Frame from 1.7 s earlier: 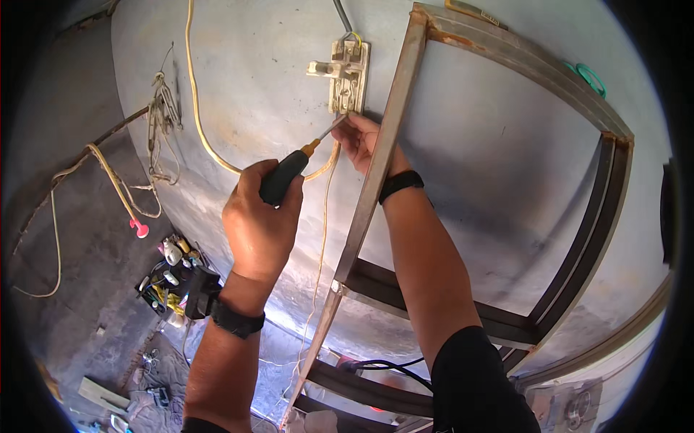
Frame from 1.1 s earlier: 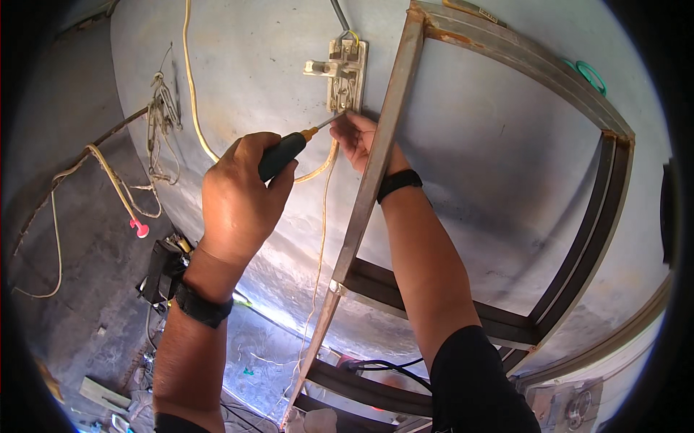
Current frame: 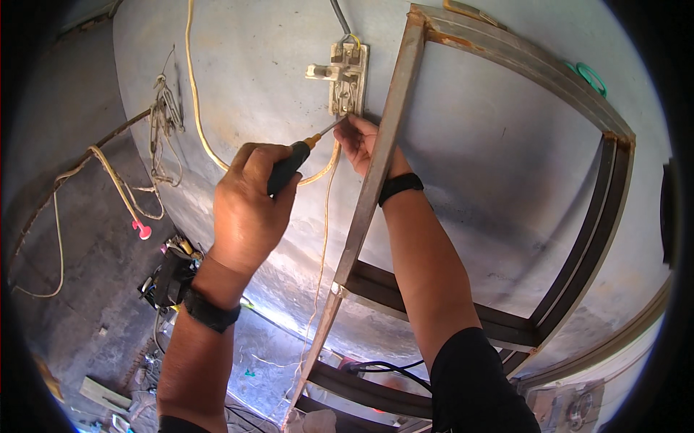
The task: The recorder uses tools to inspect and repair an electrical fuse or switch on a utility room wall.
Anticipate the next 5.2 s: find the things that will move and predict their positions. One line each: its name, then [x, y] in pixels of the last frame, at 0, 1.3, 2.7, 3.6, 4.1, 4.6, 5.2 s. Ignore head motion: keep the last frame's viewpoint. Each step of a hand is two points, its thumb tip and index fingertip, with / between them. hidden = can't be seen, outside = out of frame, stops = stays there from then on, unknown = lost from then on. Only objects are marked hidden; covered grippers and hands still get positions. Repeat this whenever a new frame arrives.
screwdriver with dark green and yellow handle: [300, 153] [296, 146] [298, 147] [293, 151] [292, 146] [300, 138] [292, 144]
left hand: [294, 174]/[281, 152] [276, 165]/[267, 141] [284, 170]/[282, 144] [275, 162]/[258, 153] [286, 157]/[267, 153] [287, 151]/[272, 126] [275, 145]/[264, 147]
right hand: [351, 115]/[345, 119] [344, 117]/[338, 119] [344, 117]/[337, 119] [346, 118]/[340, 119] [346, 119]/[339, 119] [368, 133]/[358, 141] [444, 210]/[436, 213]

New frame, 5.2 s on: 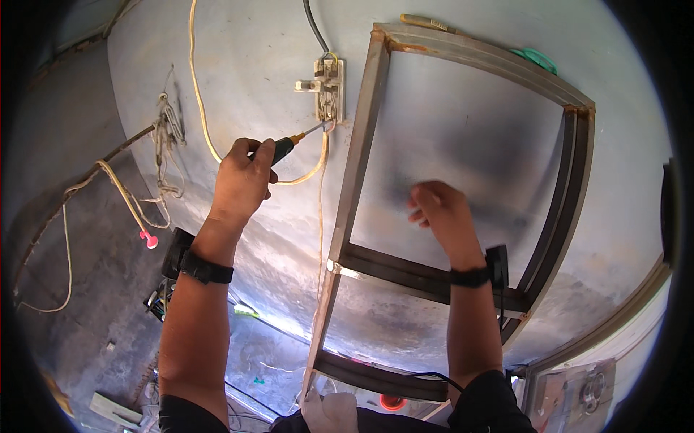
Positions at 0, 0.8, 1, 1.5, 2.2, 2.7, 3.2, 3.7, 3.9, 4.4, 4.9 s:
left hand: [271, 146]/[262, 150] [294, 147]/[281, 134] [281, 149]/[272, 140] [281, 149]/[278, 144] [283, 149]/[278, 139] [277, 147]/[266, 136] [276, 137]/[260, 135] [286, 152]/[270, 134] [291, 149]/[276, 123] [288, 142]/[275, 129] [284, 149]/[278, 143]
right hand: [418, 190]/[413, 195] [425, 265]/[433, 260] stops

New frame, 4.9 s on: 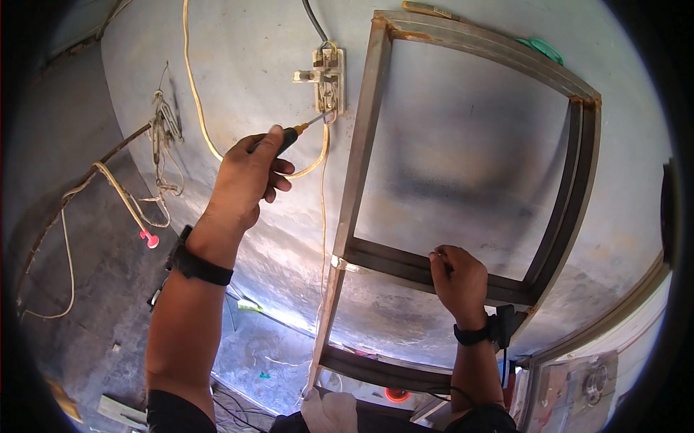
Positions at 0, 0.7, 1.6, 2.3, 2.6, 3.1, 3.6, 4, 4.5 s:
left hand: [284, 143]/[278, 138] [286, 152]/[282, 130] [283, 154]/[286, 130] [296, 158]/[290, 143] [287, 159]/[285, 136] [295, 158]/[289, 147] [296, 146]/[289, 150] [283, 156]/[278, 140] [286, 152]/[281, 141]

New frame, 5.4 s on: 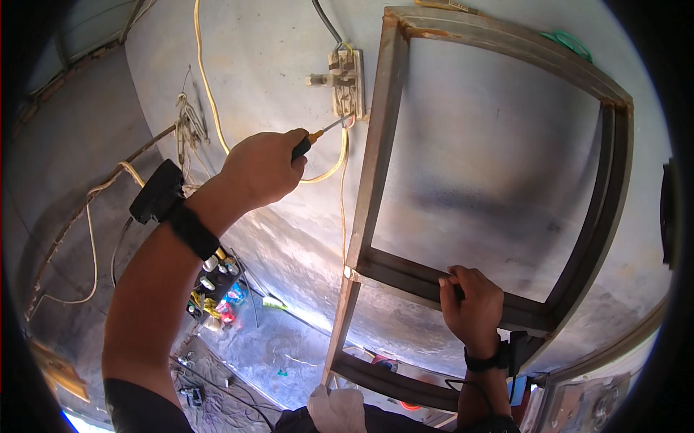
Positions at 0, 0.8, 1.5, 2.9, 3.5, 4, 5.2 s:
screwdriver with dark green and yellow handle: [304, 145] [305, 148] [295, 173] [471, 290] stops
left hand: [302, 162]/[299, 139] [306, 160]/[302, 152] [298, 188]/[289, 166] [347, 129]/[349, 130] [356, 122]/[361, 127] stops
right hand: [446, 280]/[453, 275] [445, 280]/[452, 275] [443, 279]/[452, 273] [476, 271]/[466, 276] [477, 273]/[467, 277] [481, 275]/[471, 276] [475, 271]/[466, 276]

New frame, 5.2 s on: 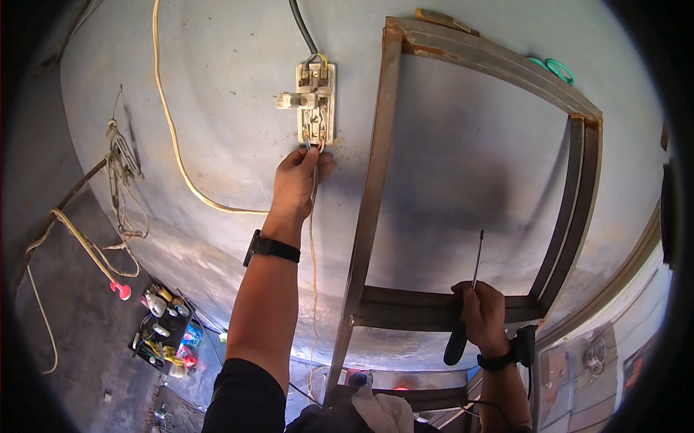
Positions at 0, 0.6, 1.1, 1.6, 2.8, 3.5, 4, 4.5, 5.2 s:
screwdriver with dark green and yellow handle: [470, 305] [471, 305] [471, 305] [472, 304] [477, 299] [465, 301] [461, 298] stops
white knife switch lever handle: [293, 101] [293, 101] [293, 101] [293, 101] [293, 101] [293, 101] [293, 101] [301, 97] [296, 128]
left hand: [314, 147]/[321, 151] [321, 148]/[323, 150] [322, 146]/[325, 145] [306, 159]/[303, 158] [375, 318]/[349, 285] [369, 315]/[348, 284] [361, 312]/[344, 284] [321, 134]/[303, 96] [302, 181]/[297, 139]
right hand: [470, 288]/[459, 292] [474, 288]/[462, 291] [472, 288]/[460, 293] [474, 286]/[461, 291] [478, 275]/[461, 281] [470, 278]/[457, 281] [465, 279]/[452, 284] stops

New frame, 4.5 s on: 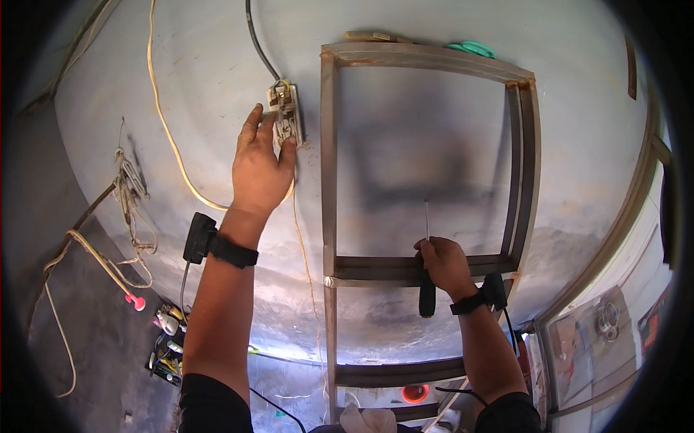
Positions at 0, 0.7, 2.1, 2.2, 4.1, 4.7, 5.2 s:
white knife switch lever handle: [270, 115] [271, 137] [285, 151] stops
left hand: [287, 139]/[271, 114] [279, 175]/[271, 145] [352, 276]/[325, 250] [352, 278]/[325, 252] unknown

